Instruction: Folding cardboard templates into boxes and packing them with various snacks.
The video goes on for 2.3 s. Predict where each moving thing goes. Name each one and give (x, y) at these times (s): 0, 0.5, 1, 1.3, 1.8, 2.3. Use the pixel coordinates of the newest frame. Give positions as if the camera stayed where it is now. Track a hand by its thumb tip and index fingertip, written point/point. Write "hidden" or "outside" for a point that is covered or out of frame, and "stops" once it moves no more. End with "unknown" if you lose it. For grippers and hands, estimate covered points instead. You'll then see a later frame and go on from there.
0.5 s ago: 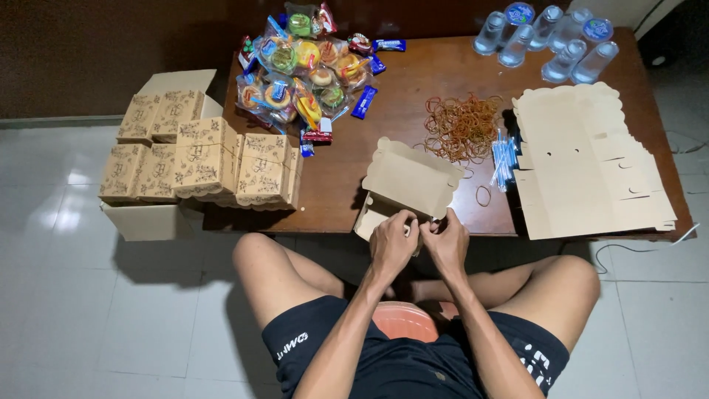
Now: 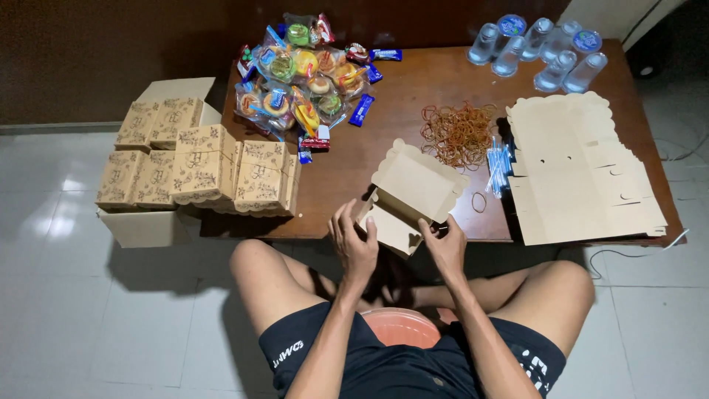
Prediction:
left hand: (367, 218)/(356, 200) (344, 217)/(353, 214) (353, 220)/(358, 219) (351, 220)/(358, 219) (353, 218)/(358, 216) (351, 213)/(360, 214)
right hand: (419, 220)/(428, 223) (428, 210)/(430, 212) (425, 213)/(427, 211) (425, 211)/(427, 214) (427, 209)/(429, 216) (434, 208)/(434, 214)

